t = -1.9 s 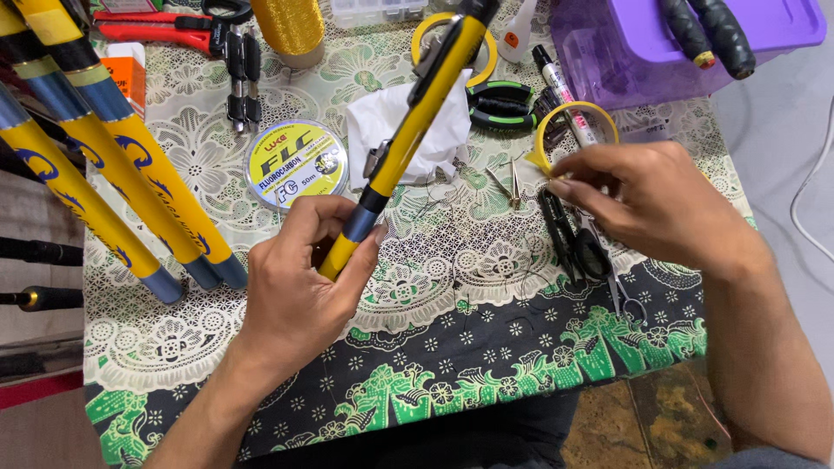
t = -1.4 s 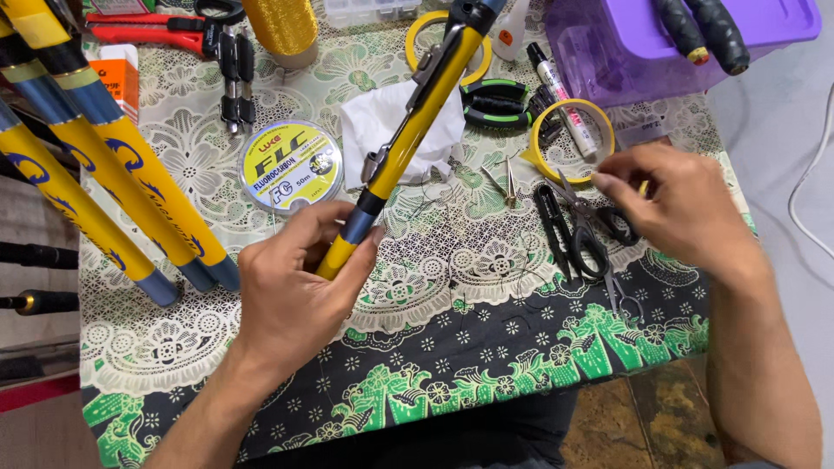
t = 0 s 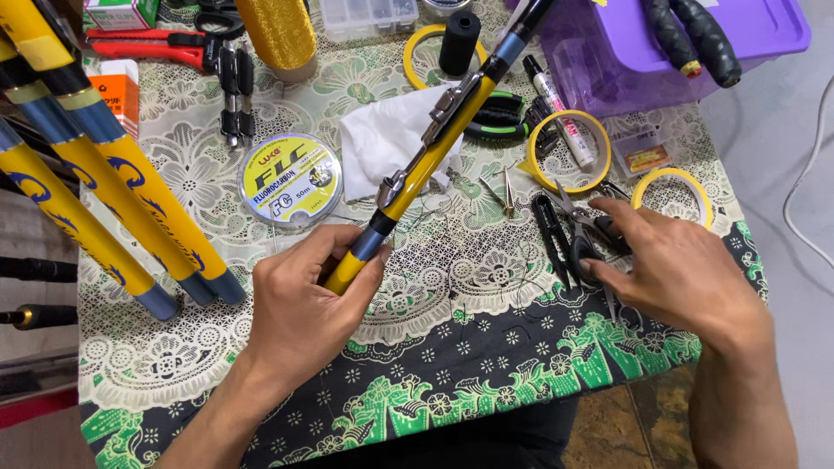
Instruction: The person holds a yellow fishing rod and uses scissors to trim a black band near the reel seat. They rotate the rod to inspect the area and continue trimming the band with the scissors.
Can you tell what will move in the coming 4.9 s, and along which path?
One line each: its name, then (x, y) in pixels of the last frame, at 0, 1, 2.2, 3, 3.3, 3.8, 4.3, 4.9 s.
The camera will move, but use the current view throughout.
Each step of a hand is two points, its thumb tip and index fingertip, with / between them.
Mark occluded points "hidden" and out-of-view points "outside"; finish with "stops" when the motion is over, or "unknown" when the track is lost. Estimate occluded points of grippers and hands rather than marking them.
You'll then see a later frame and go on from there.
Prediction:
yellow fishing rod with metal reel seat: (414, 179) (414, 182) (427, 192) (443, 203) (442, 206) (438, 207) (442, 206) (444, 212)
black-handled scissors: (582, 228) (573, 143) stops
small silver scissors: (615, 306) (607, 280) (623, 258) (503, 264) (483, 289) (489, 295) (496, 296) (505, 296)
left hand: (386, 252)/(371, 243) (390, 258)/(375, 249) (399, 276)/(385, 262) (414, 282)/(403, 271) (415, 289)/(401, 277) (416, 288)/(396, 276) (419, 286)/(399, 278) (421, 294)/(409, 282)
right hand: (588, 269)/(600, 207) (580, 242)/(605, 243) (616, 225)/(628, 240) (465, 257)/(471, 242) (452, 262)/(454, 254) (458, 262)/(457, 255) (466, 260)/(463, 257) (466, 261)/(468, 257)

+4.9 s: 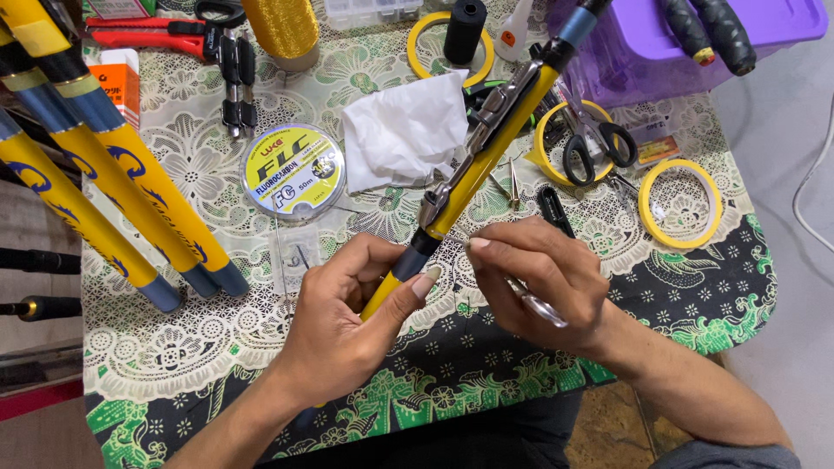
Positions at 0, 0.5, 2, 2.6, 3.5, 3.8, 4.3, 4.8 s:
yellow fishing rod with metal reel seat: (452, 202) (452, 203) (464, 207) (461, 209) (471, 211) (468, 212) (473, 212) (465, 210)
small silver scissors: (516, 287) (518, 284) (523, 292) (523, 296) (530, 294) (533, 291) (515, 313) (529, 293)
left hand: (429, 285)/(417, 273) (427, 285)/(423, 277) (423, 281)/(436, 303) (441, 299)/(433, 273) (438, 300)/(444, 273) (441, 298)/(440, 270) (446, 295)/(431, 262) (432, 299)/(438, 270)
right hand: (475, 252)/(478, 248) (473, 249)/(484, 243) (482, 252)/(485, 249) (483, 252)/(485, 255) (482, 252)/(498, 255) (483, 256)/(502, 256) (477, 263)/(478, 257) (480, 256)/(496, 253)

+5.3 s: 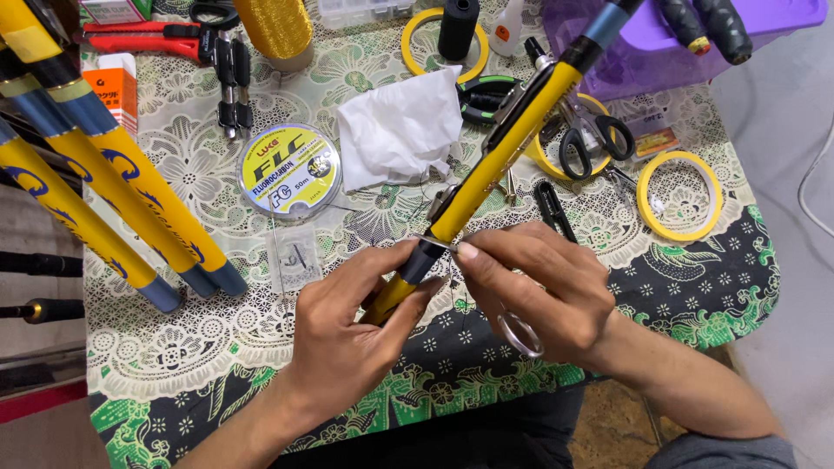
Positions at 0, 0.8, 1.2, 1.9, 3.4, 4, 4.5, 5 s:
yellow fishing rod with metal reel seat: (463, 206) (451, 203) (456, 203) (451, 200) (449, 199) stops
small silver scissors: (507, 315) (522, 287) (518, 300) (521, 291) (519, 288) (514, 298) (534, 287) (522, 286)
left hand: (435, 289)/(418, 248) (426, 289)/(434, 260) (436, 291)/(430, 264) (429, 285)/(430, 264) (432, 284)/(422, 246) (434, 279)/(413, 239) (421, 274)/(422, 236) (437, 288)/(421, 255)
right hand: (466, 263)/(467, 248) (469, 246)/(483, 246) (468, 254)/(474, 252) (471, 251)/(483, 248) (468, 244)/(477, 241) (473, 249)/(469, 241) (484, 239)/(489, 238) (471, 239)/(476, 239)

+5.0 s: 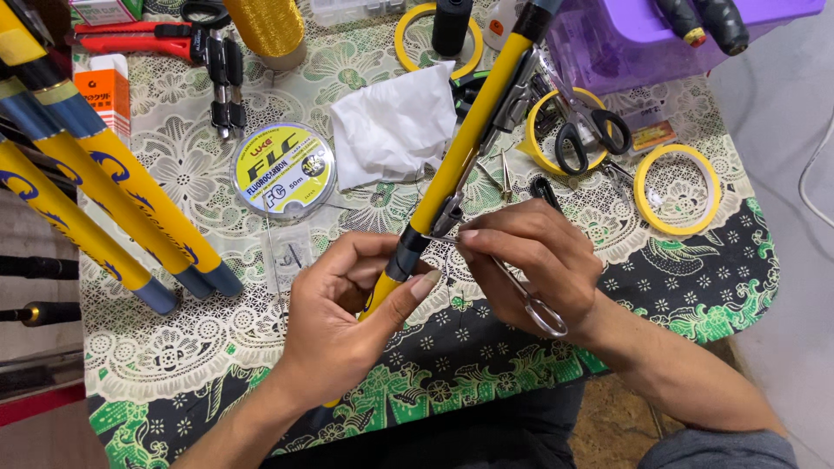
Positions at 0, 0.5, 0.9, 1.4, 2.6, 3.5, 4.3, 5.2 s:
yellow fishing rod with metal reel seat: (439, 193) (443, 193) (449, 195) (453, 194) (459, 206) (458, 205) (448, 198) (452, 204)
small silver scissors: (516, 284) (518, 287) (525, 290) (524, 288) (535, 289) (540, 294) (532, 286) (508, 294)
left hand: (431, 287)/(415, 254) (425, 284)/(420, 261) (425, 286)/(426, 261) (419, 280)/(429, 259) (431, 302)/(441, 265) (435, 301)/(437, 268) (431, 290)/(419, 249) (429, 292)/(416, 261)
right hand: (464, 237)/(469, 237) (468, 238)/(468, 240) (473, 238)/(473, 240) (468, 235)/(474, 239) (472, 249)/(487, 249) (474, 251)/(486, 252) (484, 247)/(492, 247) (454, 250)/(467, 250)

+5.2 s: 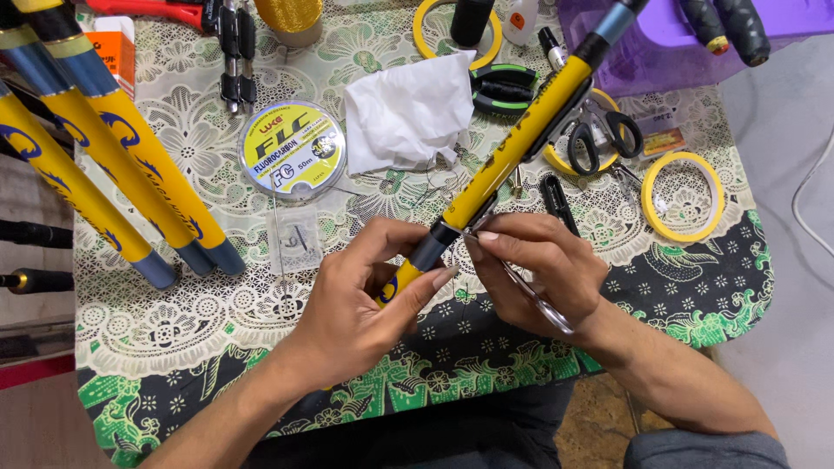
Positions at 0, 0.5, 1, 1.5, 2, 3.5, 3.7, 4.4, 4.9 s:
yellow fishing rod with metal reel seat: (474, 193) (471, 189) (418, 153) (403, 139) (409, 144) (455, 186) stops
small silver scissors: (524, 287) (522, 282) (608, 230) (593, 157) (616, 245) (595, 239) stops
metal nail clipper: (516, 182) (516, 182) (516, 182) (516, 182) (516, 182) (585, 139) (542, 187) (485, 252) (476, 256)
left hand: (445, 280)/(433, 248) (437, 269)/(431, 228) (412, 241)/(400, 215) (400, 226)/(391, 206) (398, 226)/(387, 203) (394, 233)/(396, 236) (398, 239)/(403, 242) (411, 245)/(414, 253) (420, 253)/(423, 250)
right hand: (472, 240)/(487, 240) (469, 241)/(480, 235) (544, 193)/(567, 181) (569, 190)/(577, 179) (593, 223)/(606, 210) (576, 174)/(593, 165) (535, 223)/(553, 216) (480, 287)/(526, 232) (467, 289)/(524, 266)

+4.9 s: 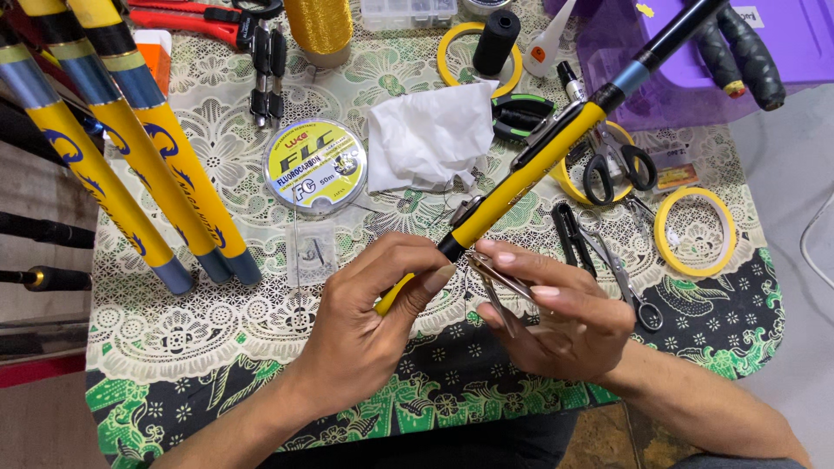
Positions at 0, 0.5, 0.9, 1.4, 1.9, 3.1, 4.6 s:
yellow fishing rod with metal reel seat: (489, 212) (488, 212) (486, 211) (486, 210) (483, 215) (479, 203) (478, 199)
metal nail clipper: (502, 283) (494, 281) (491, 282) (491, 281) hidden (617, 185) (601, 186)
left hand: (446, 277)/(448, 274) (446, 276)/(453, 272) (446, 276)/(453, 272) (443, 275)/(451, 274) (416, 250)/(419, 253) (412, 235)/(411, 249) (417, 239)/(415, 246)
right hand: (488, 314)/(550, 296) (479, 310)/(535, 295) (479, 305)/(525, 294) (481, 300)/(527, 292) (532, 294)/(598, 256) (625, 190)/(623, 191) (601, 193)/(599, 195)

